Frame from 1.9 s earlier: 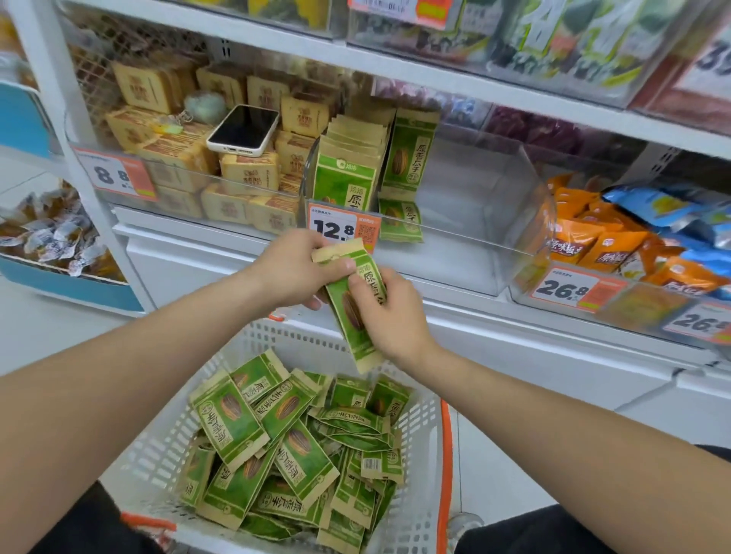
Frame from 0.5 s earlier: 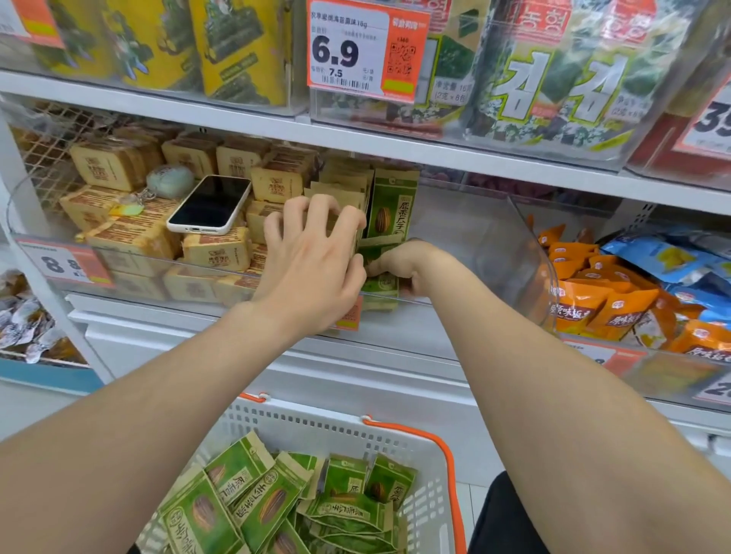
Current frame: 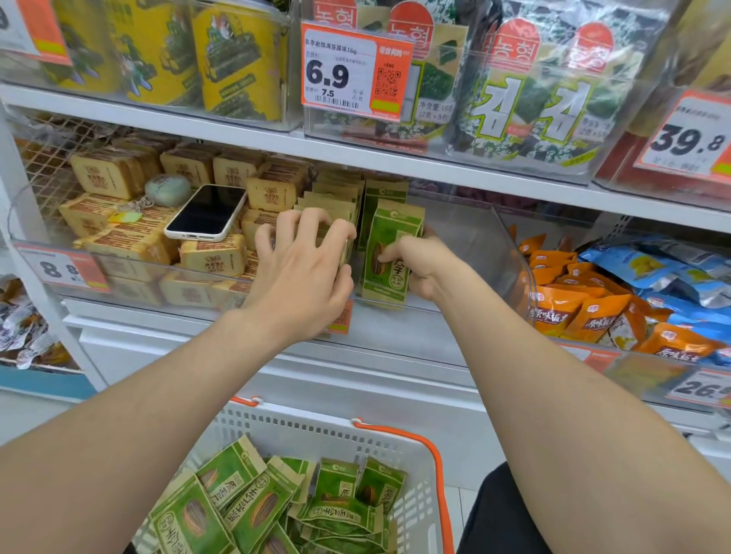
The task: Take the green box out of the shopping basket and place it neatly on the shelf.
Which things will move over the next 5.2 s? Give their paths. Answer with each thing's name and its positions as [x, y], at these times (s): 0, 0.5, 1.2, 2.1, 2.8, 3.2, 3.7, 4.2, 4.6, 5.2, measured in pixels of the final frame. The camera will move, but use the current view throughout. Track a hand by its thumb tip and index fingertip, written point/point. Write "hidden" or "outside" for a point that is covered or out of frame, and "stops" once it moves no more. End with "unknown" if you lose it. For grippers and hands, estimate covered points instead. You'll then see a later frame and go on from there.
green sunflower seed packet: [391, 254] [377, 270] [374, 260] [400, 289] [391, 274] [389, 238] [380, 232] stops
left hand: [342, 266]/[344, 236] [343, 266]/[345, 237] [341, 266]/[344, 236] [411, 256]/[396, 236] [384, 226]/[378, 220] [359, 256]/[332, 223] [359, 253]/[330, 232] [370, 266]/[343, 222] [353, 354]/[341, 352] [325, 481]/[318, 476]
right hand: [375, 265]/[387, 230] [372, 229]/[375, 227] [373, 217]/[368, 218] [406, 249]/[404, 255] [386, 281]/[391, 245] [381, 234]/[401, 213] [366, 230]/[396, 231] [386, 250]/[400, 252] [389, 295]/[386, 297] [399, 546]/[396, 539]

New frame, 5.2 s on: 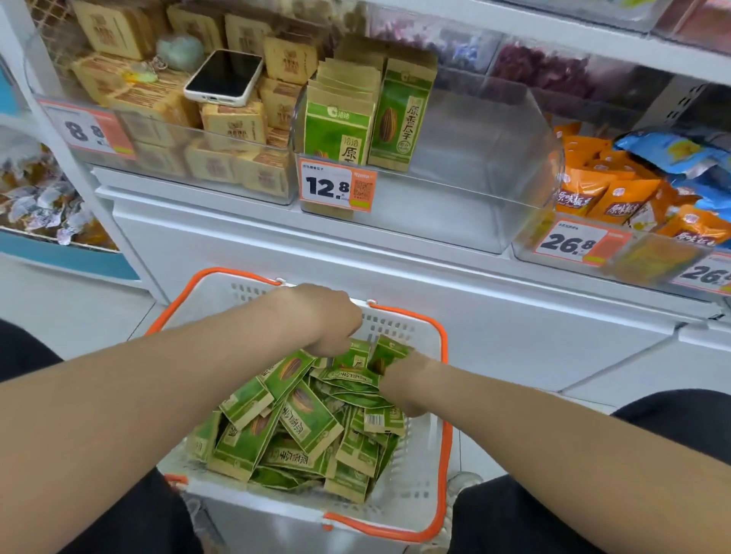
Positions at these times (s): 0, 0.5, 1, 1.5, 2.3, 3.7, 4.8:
green sunflower seed packet: [346, 376] [344, 361] [362, 308] [360, 274] [389, 180] [398, 122] [405, 97]
left hand: [347, 336]/[339, 335] [307, 317]/[317, 323] [363, 344]/[337, 315] [364, 226]/[371, 249] [359, 111]/[362, 172] [371, 168]/[364, 102] [340, 334]/[334, 327]
right hand: [406, 397]/[402, 393] [379, 355]/[374, 357] [383, 296]/[371, 284] [401, 220]/[398, 250] [428, 132]/[398, 171] [402, 126]/[454, 105] [413, 350]/[406, 349]

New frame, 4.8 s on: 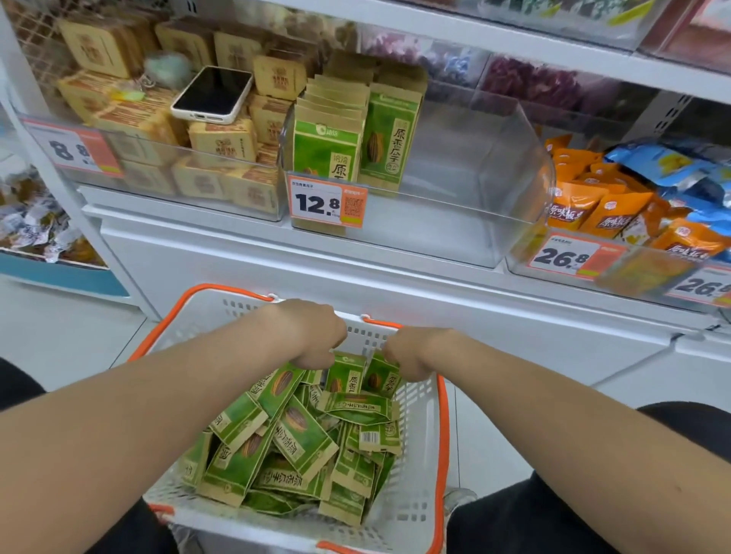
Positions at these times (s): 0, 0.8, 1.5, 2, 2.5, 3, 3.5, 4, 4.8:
green sunflower seed packet: [383, 375] [374, 362] [363, 234] [371, 209] [367, 186] [372, 154] [413, 134] [389, 142] [391, 135]
left hand: [332, 353]/[327, 344] [333, 335]/[329, 328] [353, 157]/[357, 205] [345, 127]/[373, 191] [324, 107]/[343, 152] [328, 88]/[342, 120] [354, 182]/[330, 112] [350, 182]/[332, 109] [293, 318]/[307, 311]
right hand: [408, 366]/[401, 365] [385, 354]/[378, 354] [385, 177]/[395, 188] [414, 142]/[386, 164] [392, 142]/[395, 151] [380, 142]/[369, 151] [420, 132]/[435, 120] [400, 143]/[414, 140] [351, 238]/[349, 232]

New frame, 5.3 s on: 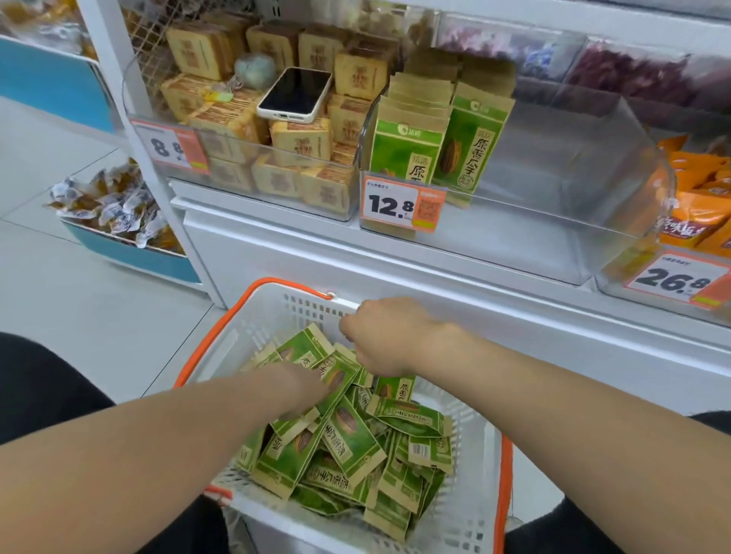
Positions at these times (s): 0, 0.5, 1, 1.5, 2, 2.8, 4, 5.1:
green sunflower seed packet: [291, 420] [289, 404] [402, 329] [431, 257] [485, 166] [480, 143] [486, 131] [486, 131]
green sunflower seed packet: [409, 416] [409, 416] [409, 416] [409, 416] [409, 416] [409, 416] [409, 416] [417, 400]
left hand: [283, 400]/[321, 385] [302, 395]/[309, 391] [397, 290]/[400, 286] [413, 190]/[423, 208] [463, 101]/[453, 135] [445, 177]/[426, 97] [408, 334]/[399, 330] [373, 408]/[375, 402]
right hand: [362, 338]/[359, 338] [359, 365]/[359, 369] [418, 312]/[439, 297] [439, 209]/[441, 224] [460, 174]/[459, 172] [477, 151]/[498, 147] [427, 280]/[438, 272] [452, 412]/[447, 419]

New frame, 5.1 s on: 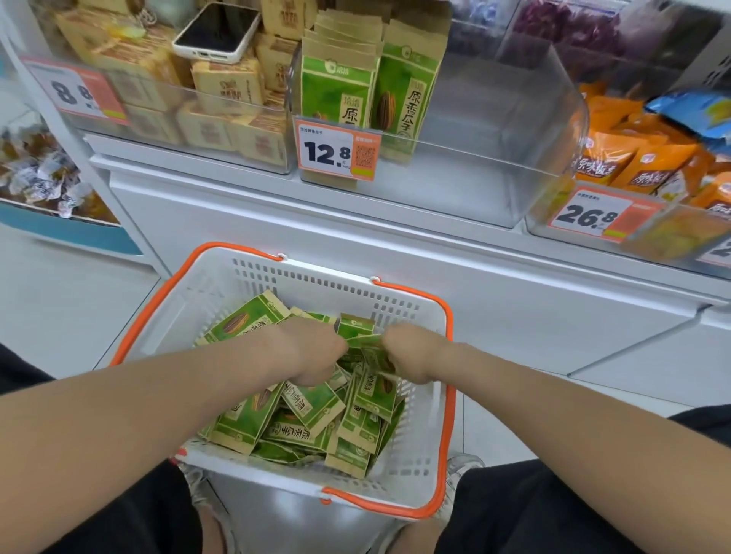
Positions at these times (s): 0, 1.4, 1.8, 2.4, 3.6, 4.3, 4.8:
green sunflower seed packet: [371, 352] [380, 150] [401, 152] [424, 92] [403, 96] stops
left hand: [326, 359]/[328, 354] [358, 137]/[341, 138] [383, 111]/[376, 117] [344, 157]/[365, 121] [358, 156]/[361, 140] [278, 326]/[288, 321] [269, 382]/[302, 359]
right hand: [402, 358]/[398, 365] [396, 203]/[430, 164] [410, 110]/[411, 116] [445, 83]/[461, 53] [427, 80]/[456, 91] [345, 305]/[343, 303] [327, 310]/[313, 305]

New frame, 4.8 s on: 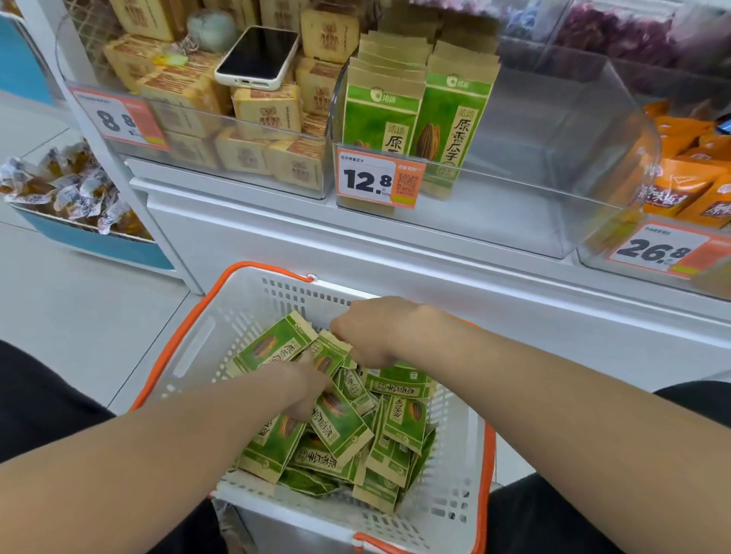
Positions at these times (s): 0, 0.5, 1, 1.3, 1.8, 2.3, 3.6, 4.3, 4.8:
green sunflower seed packet: [323, 358] [336, 359] [375, 315] [404, 249] [401, 221] [525, 38] [450, 129] stops
green sunflower seed packet: [272, 346] [272, 346] [272, 346] [272, 346] [272, 346] [272, 346] [272, 346] [290, 345] [347, 322]
left hand: [297, 409]/[330, 383] [311, 375]/[326, 360] [355, 292]/[364, 287] [334, 188]/[370, 232] [354, 137]/[364, 190] [387, 185]/[411, 141] [357, 269]/[359, 263] [304, 373]/[302, 339] [358, 356]/[336, 307]
right hand: [360, 340]/[345, 334] [376, 342]/[367, 341] [380, 358]/[385, 295] [401, 230]/[400, 235] [396, 170]/[380, 172] [543, 11]/[558, 6] [388, 208]/[396, 208] [342, 333]/[335, 343] [386, 304]/[382, 305]

